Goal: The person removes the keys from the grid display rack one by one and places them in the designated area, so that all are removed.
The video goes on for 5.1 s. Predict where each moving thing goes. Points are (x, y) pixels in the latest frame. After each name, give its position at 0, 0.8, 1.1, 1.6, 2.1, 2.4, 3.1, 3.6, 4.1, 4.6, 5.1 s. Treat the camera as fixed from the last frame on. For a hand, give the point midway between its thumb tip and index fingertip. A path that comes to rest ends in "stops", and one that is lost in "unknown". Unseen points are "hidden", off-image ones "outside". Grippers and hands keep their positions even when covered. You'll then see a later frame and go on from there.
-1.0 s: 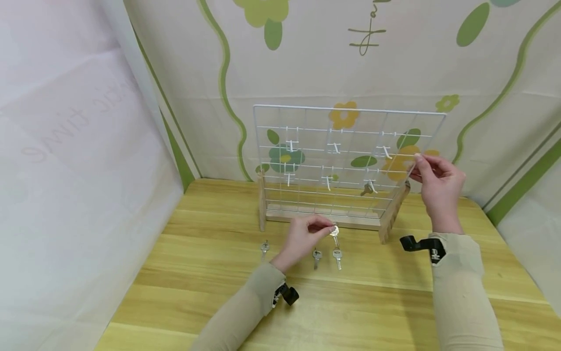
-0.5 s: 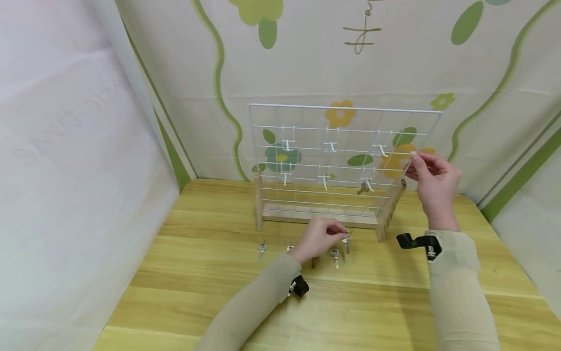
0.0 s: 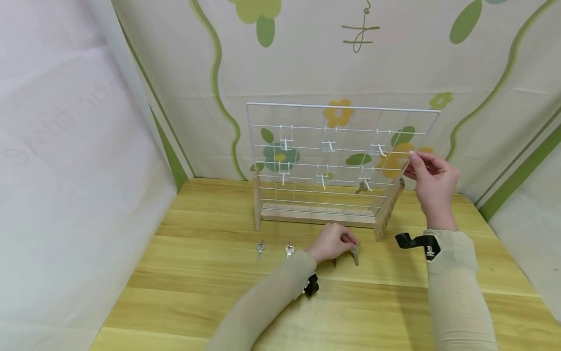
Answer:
silver key on a small ring: (361, 187) (361, 187) (361, 187) (361, 187) (362, 187) (365, 190) (370, 203) (362, 230) (355, 243) (366, 240) (373, 248)
left hand: (358, 248) (358, 251) (361, 233) (362, 189) (368, 183) (369, 185) (370, 194) (363, 222) (353, 235) (365, 234) (371, 242)

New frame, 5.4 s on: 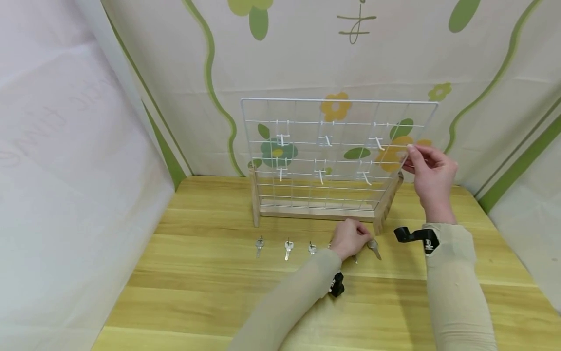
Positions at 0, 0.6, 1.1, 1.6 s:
left hand: (373, 240) (379, 243) (376, 233) (356, 211)

